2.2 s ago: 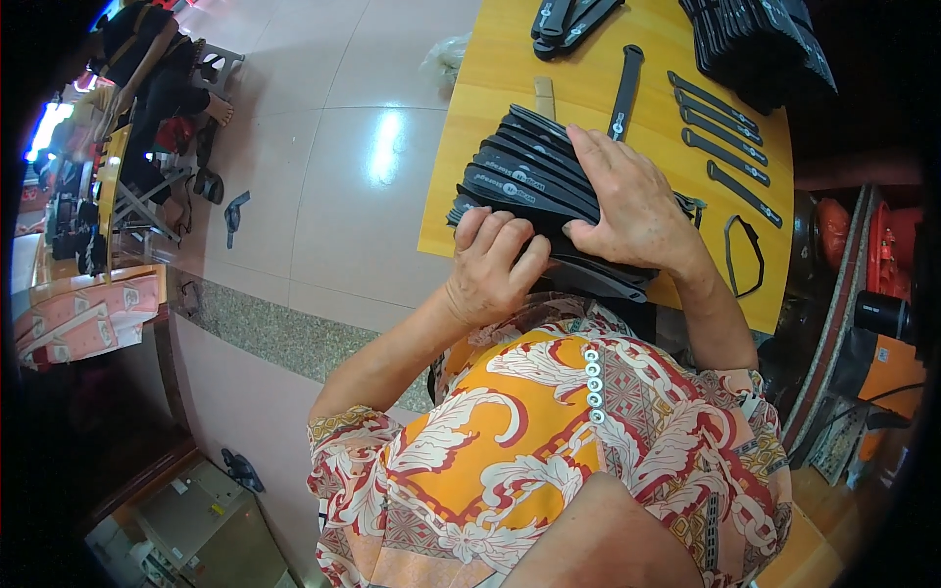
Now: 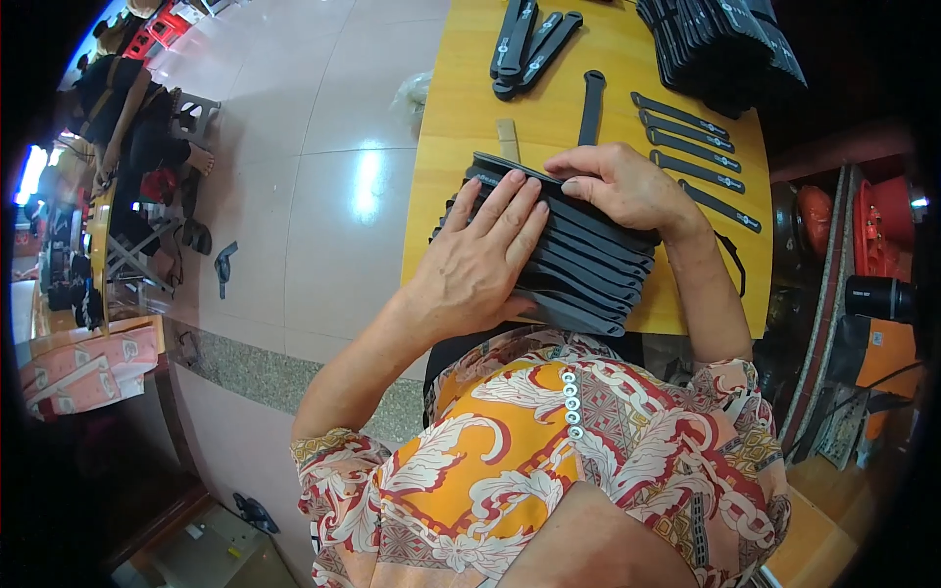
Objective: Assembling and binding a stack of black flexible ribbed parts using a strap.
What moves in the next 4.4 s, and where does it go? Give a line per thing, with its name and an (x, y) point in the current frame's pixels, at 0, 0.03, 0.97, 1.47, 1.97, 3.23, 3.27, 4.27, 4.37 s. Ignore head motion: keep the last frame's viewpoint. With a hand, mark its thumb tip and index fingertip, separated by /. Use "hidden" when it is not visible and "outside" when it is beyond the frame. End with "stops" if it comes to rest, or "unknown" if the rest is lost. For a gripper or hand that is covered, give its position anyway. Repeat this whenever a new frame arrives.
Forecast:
stack of black ribbed strap sheets: (556, 253) (556, 252) (574, 273) (566, 287) (543, 295) (553, 308) (553, 308) (561, 312) (560, 314)
left hand: (525, 300)/(543, 207) (525, 301)/(544, 208) (534, 324)/(558, 233) (548, 343)/(547, 262) (463, 262)/(469, 227) (475, 262)/(458, 255) (474, 263)/(457, 256) (476, 284)/(467, 248) (489, 289)/(490, 257)
right hand: (565, 186)/(551, 170) (565, 183)/(552, 168) (575, 214)/(553, 187) (576, 242)/(547, 214) (568, 239)/(535, 212) (496, 243)/(522, 241) (495, 242)/(521, 240) (481, 219)/(511, 230) (480, 227)/(510, 236)

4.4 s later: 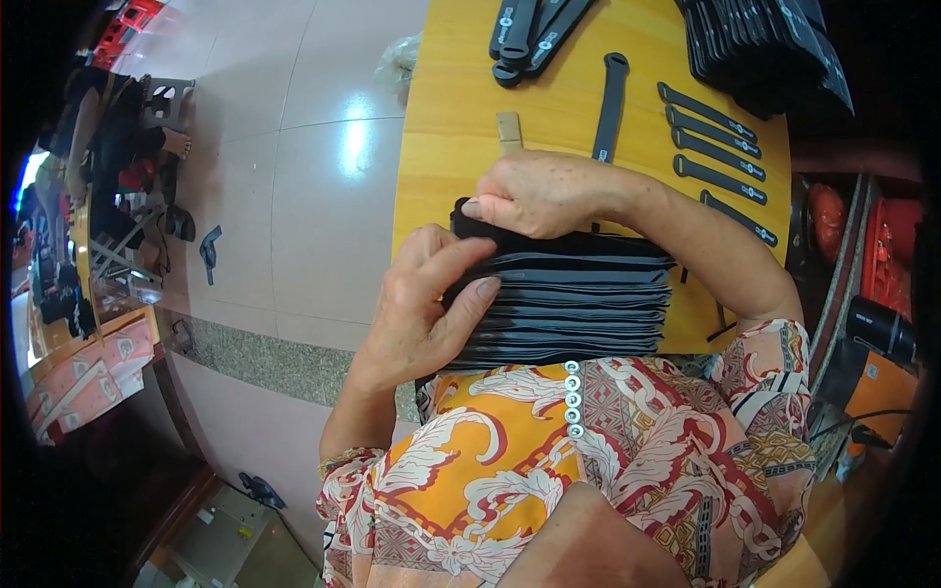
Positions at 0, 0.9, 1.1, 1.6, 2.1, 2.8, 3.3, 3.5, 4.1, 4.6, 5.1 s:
stack of black ribbed strap sheets: (556, 306) (586, 302) (580, 307) (578, 302) (573, 305) (578, 312) (576, 313) (566, 309) (557, 319) (566, 310) (572, 313)
black ribbed strap sheet: (556, 235) (557, 239) (557, 233) (583, 186) (577, 187) (585, 157) (662, 58) (583, 145) (550, 235) (561, 176) (546, 193)
left hand: (478, 282)/(479, 249) (584, 324)/(578, 265) (580, 337)/(582, 281) (580, 338)/(585, 290) (580, 345)/(578, 310) (587, 354)/(573, 316) (575, 353)/(578, 315) (581, 342)/(578, 296) (586, 333)/(581, 303) (585, 335)/(584, 294) (584, 344)/(588, 298)
right hand: (467, 212)/(501, 216) (576, 262)/(535, 222) (574, 233)/(552, 216) (602, 176)/(588, 165) (592, 171)/(594, 167) (588, 131)/(576, 123) (687, 11)/(679, 13) (628, 138)/(608, 104) (599, 264)/(579, 225) (630, 196)/(621, 161) (577, 178)/(551, 155)

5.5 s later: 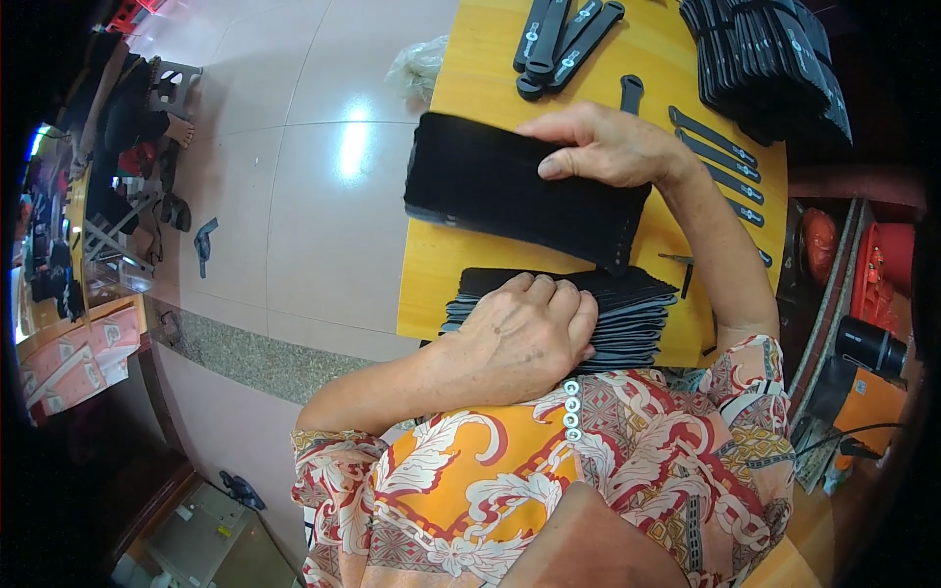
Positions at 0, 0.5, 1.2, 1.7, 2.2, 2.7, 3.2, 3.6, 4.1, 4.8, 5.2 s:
black ribbed strap sheet: (526, 188) (539, 166) (526, 144) (553, 112) (572, 104) (564, 131) (547, 154) (559, 64) (569, 112) (578, 174) (794, 118)
black ribbed strap sheet: hidden (518, 201) (522, 185) (531, 182) (540, 183) (539, 193) (539, 193) (539, 193) (539, 193) (533, 191) (529, 189)
left hand: (573, 352)/(580, 305) (561, 352)/(569, 304) (535, 283)/(548, 230) (540, 281)/(547, 201) (544, 289)/(545, 209) (543, 283)/(567, 201) (565, 272)/(590, 204) (555, 272)/(580, 221) (552, 271)/(582, 223) (573, 276)/(594, 244) (576, 300)/(568, 221)
right hand: (540, 174)/(508, 149) (549, 158)/(532, 128) (550, 176)/(543, 154) (587, 122)/(575, 116) (590, 85)/(577, 91) (620, 117)/(609, 104) (624, 167)/(607, 147) (639, 46)/(621, 35) (800, 42)/(774, 12) (664, 182)/(667, 108) (802, 177)/(809, 138)

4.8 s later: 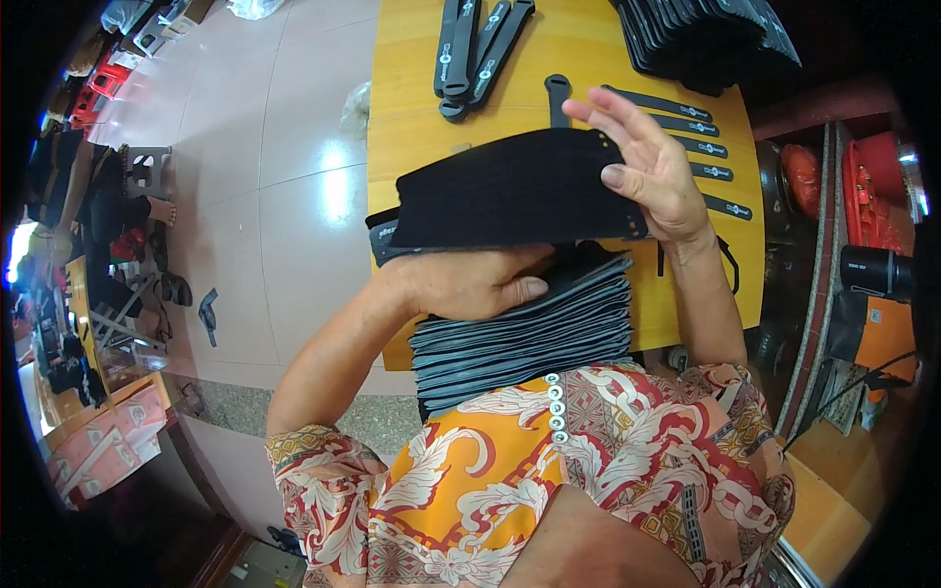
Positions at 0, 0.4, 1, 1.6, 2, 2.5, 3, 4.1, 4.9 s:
stack of black ribbed strap sheets: (523, 332) (525, 331) (524, 327) (545, 318) (543, 321) (543, 329) (537, 323) (523, 339) (513, 352)
black ribbed strap sheet: (518, 188) (733, 63) (478, 167) (470, 295) (446, 147) (458, 142) (509, 241) (510, 290) (509, 303)
black ribbed strap sheet: (483, 213) (480, 212) (485, 180) (490, 150) stops
left hand: (539, 287)/(556, 249) (546, 309)/(530, 231) (544, 309)/(543, 249) (543, 395)/(535, 291) (543, 393)/(533, 312) (542, 395)/(531, 321) (548, 397)/(532, 314) (453, 332)/(455, 308) (429, 328)/(425, 309)
right hand: (604, 173)/(593, 95) (756, 123)/(756, 79) (595, 171)/(566, 143) (578, 206)/(553, 182) (566, 166)/(541, 142) (559, 140)/(538, 127) (605, 227)/(584, 209) (620, 282)/(595, 276) (617, 285)/(593, 276)

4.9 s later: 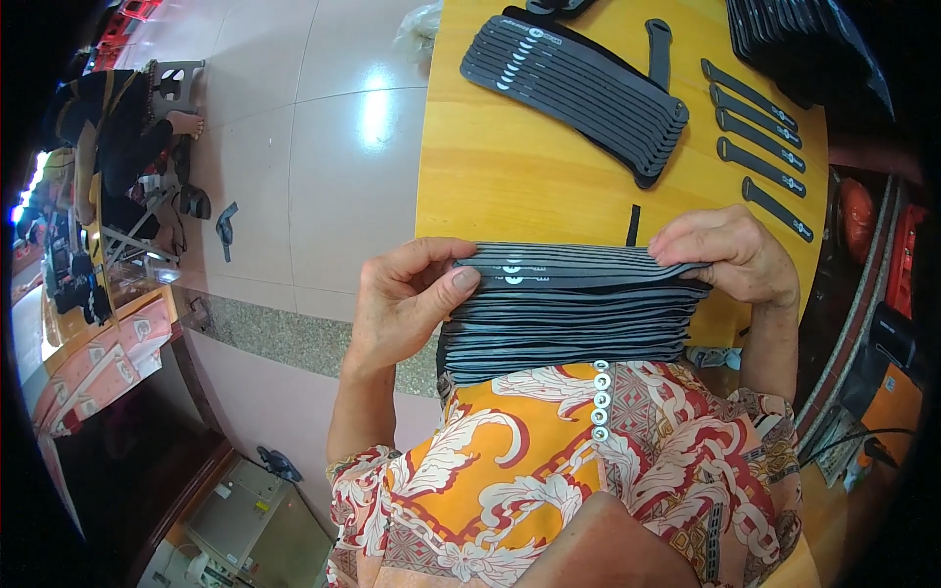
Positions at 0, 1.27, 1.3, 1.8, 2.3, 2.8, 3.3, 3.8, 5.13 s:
stack of black ribbed strap sheets: (568, 323) (578, 322) (579, 321) (592, 309) (581, 304) (585, 307) (585, 308) (588, 304) (570, 307)
black ribbed strap sheet: (570, 266) (590, 280) (590, 280) hidden hidden hidden hidden hidden hidden
black ribbed strap sheet: (576, 93) (576, 93) (576, 93) (576, 93) (568, 88) (570, 104) (582, 216) (576, 217) (567, 233)
left hand: (475, 277)/(474, 254) (509, 303)/(509, 263) (512, 303)/(512, 260) (596, 350)/(577, 286) (573, 355)/(575, 266) (588, 320)/(583, 274) (570, 295)/(575, 273) (560, 310)/(567, 289) (484, 256)/(488, 249)
right hand: (684, 274)/(664, 259) (672, 332)/(631, 264) (670, 331)/(629, 263) (682, 312)/(637, 232) (603, 134)/(622, 51) (596, 127)/(605, 68) (631, 232)/(630, 205) (633, 216)/(625, 205) (616, 240)/(619, 236)

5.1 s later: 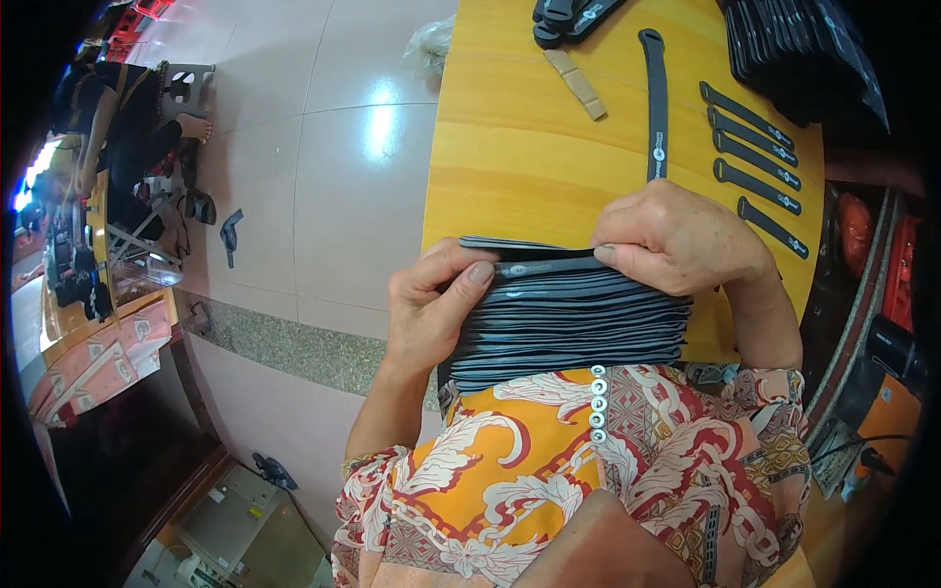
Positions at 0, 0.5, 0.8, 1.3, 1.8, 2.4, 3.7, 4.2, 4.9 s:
stack of black ribbed strap sheets: (568, 323) (567, 331) (567, 328) (579, 317) (580, 308) (594, 298) (580, 325) (549, 333) (568, 327)
black ribbed strap sheet: (566, 253) (562, 235) (556, 246) (548, 241) (570, 190) (721, 104) (536, 255) (546, 260) (563, 264)
left hand: (487, 274)/(490, 267) (498, 310)/(494, 297) (495, 306)/(490, 302) (560, 338)/(535, 268) (560, 394)/(560, 290) (568, 384)/(570, 287) (553, 383)/(563, 284) (465, 293)/(476, 267) (473, 306)/(474, 279)
right hand: (613, 259)/(615, 255) (614, 214)/(620, 216) (602, 226)/(608, 221) (567, 246)/(577, 224) (567, 171)/(595, 181) (747, 47)/(733, 52) (582, 266)/(581, 251) (595, 270)/(596, 258) (624, 283)/(624, 249)

